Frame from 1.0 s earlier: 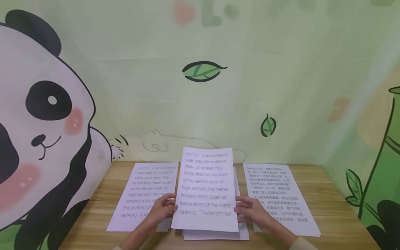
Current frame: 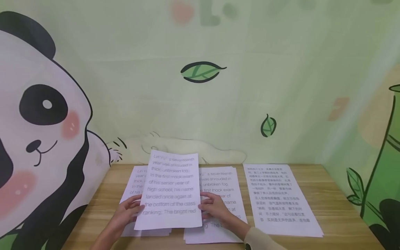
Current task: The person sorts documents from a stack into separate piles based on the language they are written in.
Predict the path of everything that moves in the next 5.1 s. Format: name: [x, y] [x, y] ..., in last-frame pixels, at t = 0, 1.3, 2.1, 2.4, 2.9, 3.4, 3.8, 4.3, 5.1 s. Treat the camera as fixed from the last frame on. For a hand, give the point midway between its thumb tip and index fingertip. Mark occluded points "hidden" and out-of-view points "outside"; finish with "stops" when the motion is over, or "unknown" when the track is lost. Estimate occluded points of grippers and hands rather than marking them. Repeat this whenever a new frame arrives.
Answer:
white sheet with English text: [171, 188] [145, 198] stops
white sheet with English text: [217, 194] [217, 194] [217, 194] [217, 194] [212, 203] [214, 204] [211, 205] [210, 202] [198, 197]
right hand: [197, 194] [184, 198] [231, 199] [237, 199] [238, 200] [237, 198] [234, 200] [233, 198] [224, 196]

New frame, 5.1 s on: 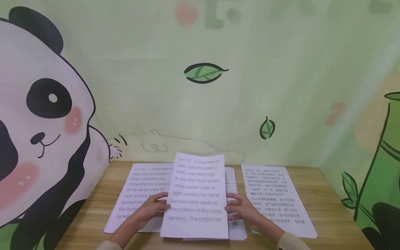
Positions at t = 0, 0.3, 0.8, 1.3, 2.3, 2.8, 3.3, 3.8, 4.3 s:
white sheet with English text: [198, 194] [184, 195] [158, 194] [146, 198] stops
white sheet with Chinese text: [231, 189] [231, 189] [231, 189] [231, 189] [231, 189] [231, 189] [231, 189] [231, 189] [214, 197]
left hand: [171, 194] [158, 194] [134, 194] [123, 196] [119, 189] [161, 193] [181, 197] [187, 200] [186, 194]
right hand: [221, 195] [208, 197] [183, 195] [170, 194] [186, 190] [214, 193] [233, 197] [233, 201] [235, 197]

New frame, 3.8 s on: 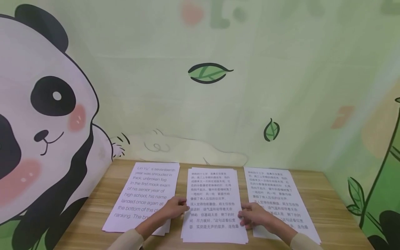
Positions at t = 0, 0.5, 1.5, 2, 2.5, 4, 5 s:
white sheet with Chinese text: [214, 203] [213, 202] [217, 206] [222, 203] [224, 206] [270, 199] [278, 201]
left hand: [188, 201] [187, 194] [189, 201] [191, 200] [196, 205] [239, 201] [243, 201]
right hand: [234, 203] [236, 199] [235, 205] [241, 204] [242, 205] [292, 200] [302, 200]

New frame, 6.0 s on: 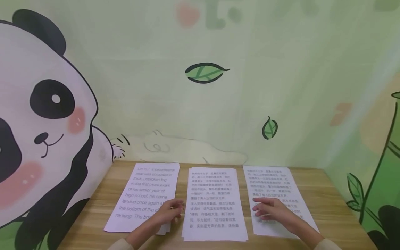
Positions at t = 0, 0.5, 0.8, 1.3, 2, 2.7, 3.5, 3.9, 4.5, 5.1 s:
white sheet with Chinese text: [214, 201] [214, 201] [216, 201] [215, 201] [218, 202] [222, 194] [251, 193] [272, 198] [284, 197] [279, 200]
left hand: [183, 199] [187, 200] [187, 198] [190, 196] [191, 203] [193, 197] [219, 196] [239, 200] [251, 201] [245, 201]
right hand: [249, 197] [239, 200] [237, 202] [236, 198] [237, 201] [245, 197] [273, 199] [293, 203] [302, 202] [302, 201]

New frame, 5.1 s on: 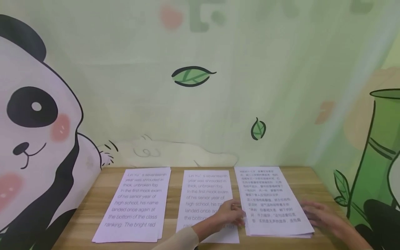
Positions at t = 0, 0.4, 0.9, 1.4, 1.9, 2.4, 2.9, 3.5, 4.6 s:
white sheet with English text: [208, 202] [208, 202] [208, 202] [208, 202] [208, 202] [206, 200] [207, 200] [207, 197] [200, 194]
left hand: [237, 202] [218, 199] [181, 199] [173, 207] [181, 208] [180, 207] [180, 208] [179, 205] [173, 201]
right hand: [292, 199] [294, 201] [265, 201] [236, 206] [230, 207] [229, 203] [228, 205] [231, 201] [225, 199]

